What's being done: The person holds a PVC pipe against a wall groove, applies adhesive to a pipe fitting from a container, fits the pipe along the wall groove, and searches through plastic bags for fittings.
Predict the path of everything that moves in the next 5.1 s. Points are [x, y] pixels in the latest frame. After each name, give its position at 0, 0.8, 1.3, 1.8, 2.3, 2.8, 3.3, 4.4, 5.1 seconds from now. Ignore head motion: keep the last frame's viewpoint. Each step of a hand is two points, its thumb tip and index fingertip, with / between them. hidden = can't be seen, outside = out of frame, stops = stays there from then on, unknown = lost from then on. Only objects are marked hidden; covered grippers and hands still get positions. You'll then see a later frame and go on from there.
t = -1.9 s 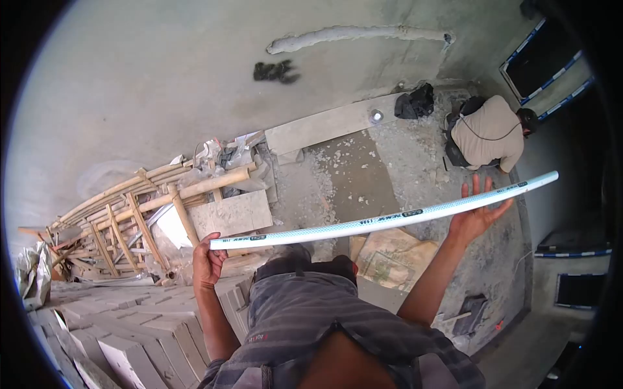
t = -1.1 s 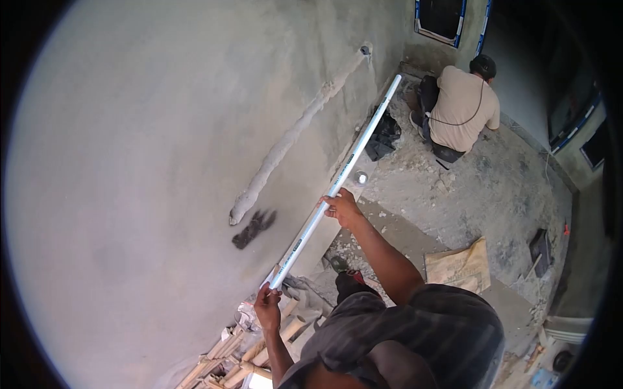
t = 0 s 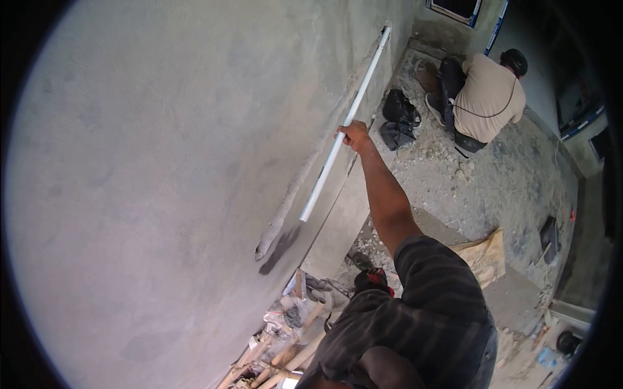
white PVC pipe: [348, 124] [336, 128] [343, 121] [400, 217] [510, 317] [512, 369] [527, 388] hidden hidden
left hand: [308, 333]/[306, 333] [328, 356]/[328, 356] [331, 361]/[331, 362] [308, 332]/[305, 326] [394, 349]/[387, 344] [501, 351]/[498, 347] [538, 340]/[536, 338] [526, 363]/[525, 357] [528, 381]/[525, 380]
right hand: [338, 128]/[340, 126] [332, 122]/[331, 124] [336, 124]/[337, 121] [388, 262]/[393, 246] [478, 338]/[488, 326] [508, 363]/[510, 361] outside/[532, 388] unknown

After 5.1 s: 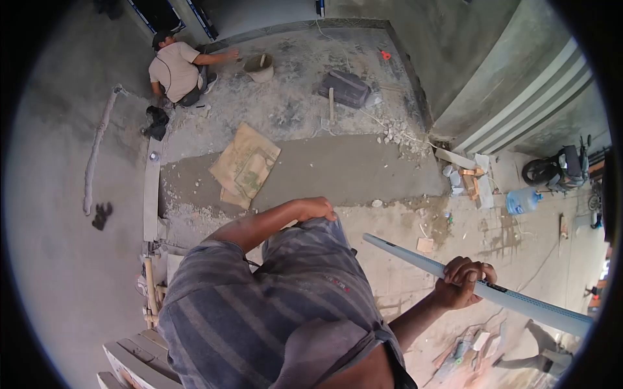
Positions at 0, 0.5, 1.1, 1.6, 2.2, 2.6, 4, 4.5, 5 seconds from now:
white PVC pipe: [458, 277] [457, 241] [482, 280] [500, 294] [480, 299] [465, 316] [493, 345] [500, 299] [507, 304]
left hand: [337, 219]/[332, 220] [331, 226]/[339, 219] [342, 238]/[341, 236] [361, 243]/[357, 244] [362, 245]/[364, 248] [361, 266]/[372, 255] [302, 257]/[283, 268] [360, 263]/[350, 256] [336, 258]/[319, 247]
right hand: [474, 274]/[487, 265] [469, 240]/[475, 232] [506, 281]/[517, 266] [520, 290]/[527, 280] [479, 287]/[480, 290] [478, 312]/[479, 314] [522, 348]/[522, 346] [488, 296]/[495, 291] [531, 297]/[540, 282]

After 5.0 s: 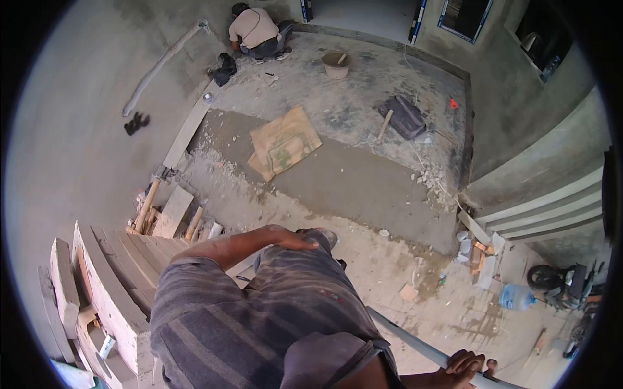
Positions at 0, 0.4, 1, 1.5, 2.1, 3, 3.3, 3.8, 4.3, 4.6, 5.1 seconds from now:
white PVC pipe: [453, 366] [452, 370] [449, 381] outside [407, 372] outside outside outside [399, 282] [396, 244] [374, 166]
left hand: [318, 247]/[310, 234] [323, 248]/[309, 234] [318, 245]/[306, 234] [280, 210]/[269, 209] [275, 230]/[267, 230] [300, 207]/[298, 201] [309, 218]/[306, 216] [296, 220]/[289, 219] [273, 228]/[269, 230] [260, 222]/[253, 230] [275, 172]/[272, 178]
right hand: [480, 369]/[495, 358] [474, 374]/[478, 367] [463, 388]/[479, 383] [448, 388]/[463, 383] outside outside outside outside [386, 286]/[389, 292] [390, 252]/[392, 257] [368, 173]/[375, 175]

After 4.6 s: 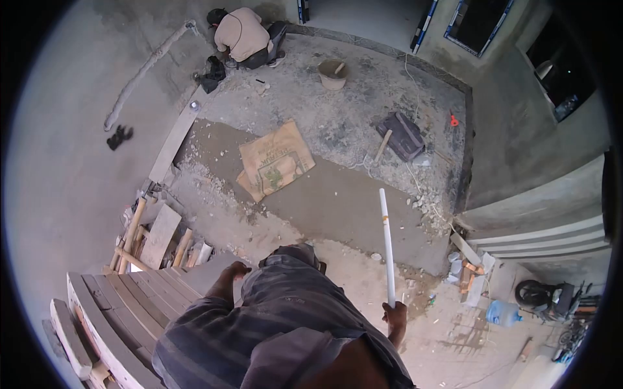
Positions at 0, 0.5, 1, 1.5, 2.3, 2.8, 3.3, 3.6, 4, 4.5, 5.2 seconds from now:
white PVC pipe: [391, 297] [375, 217] [372, 128] [397, 94] [398, 58] [404, 30] [374, 20] [366, 23] [363, 26] [348, 25] [317, 31]
left hand: [254, 266]/[246, 272] [267, 214]/[264, 217] [264, 186]/[260, 195] [295, 105]/[294, 115] [306, 29]/[306, 32] [331, 35]/[331, 39] [361, 45]/[364, 52] [382, 62]/[385, 68] [379, 77]/[380, 85] [384, 84]/[387, 90] [379, 64]/[380, 71]
right hand: [385, 305]/[386, 309] [369, 226]/[376, 227] [373, 130]/[375, 129] [392, 95]/[398, 100] [401, 62]/[404, 65] [403, 30]/[407, 35] [374, 21]/[374, 23] [371, 24]/[370, 26] [365, 26]/[363, 28] [351, 25]/[348, 27] [320, 31]/[319, 33]

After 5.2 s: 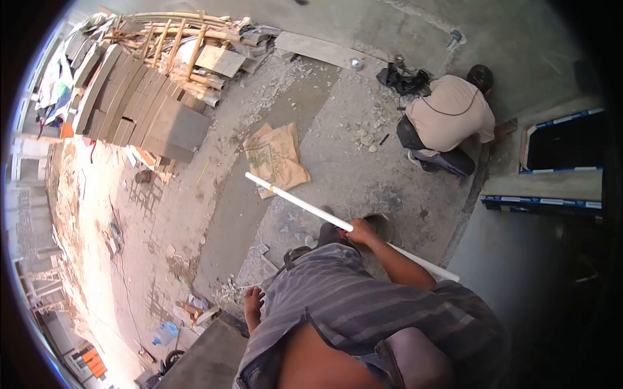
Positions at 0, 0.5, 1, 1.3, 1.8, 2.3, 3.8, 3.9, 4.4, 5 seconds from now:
white PVC pipe: [350, 229] [319, 224] [310, 223] [319, 221] [310, 229] [351, 197] [356, 183] [334, 191] [402, 226] [346, 223]
left hand: [256, 287]/[257, 286] [275, 311]/[276, 312] [266, 300]/[268, 299] [274, 311]/[275, 311] [259, 301]/[261, 300] [265, 302]/[263, 304] [247, 340]/[254, 321] [240, 330]/[240, 309] [198, 283]/[177, 260] [227, 272]/[219, 270]
right hand: [346, 233]/[348, 229] [317, 231]/[322, 223] [310, 231]/[313, 220] [317, 228]/[321, 220] [308, 239]/[315, 230] [337, 208]/[344, 201] [339, 204]/[343, 198] [321, 210]/[324, 202] [414, 229]/[409, 225] [351, 229]/[341, 218]

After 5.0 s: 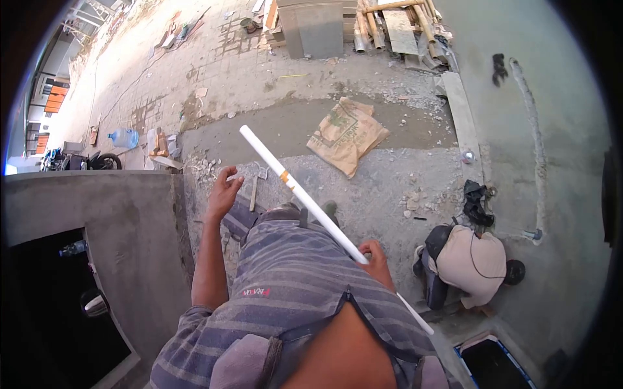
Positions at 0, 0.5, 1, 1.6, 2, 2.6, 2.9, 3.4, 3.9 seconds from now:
white PVC pipe: [358, 257] [338, 246] [258, 201] [281, 210] [327, 247] [346, 248] [379, 237] [377, 222] [341, 226]
left hand: [241, 179]/[234, 169] [271, 193]/[281, 189] [175, 110]/[189, 135] [179, 109]/[203, 107] [294, 199]/[296, 201] [263, 188]/[253, 179] [254, 222]/[247, 229] [280, 85]/[272, 64] [322, 205]/[347, 195]
right hand: [356, 263]/[359, 250] [343, 256]/[340, 250] [337, 249]/[327, 244] [358, 273]/[354, 277] [357, 276]/[358, 274] [342, 256]/[351, 254] [374, 244]/[381, 245] [369, 232]/[378, 230] [333, 227]/[345, 222]

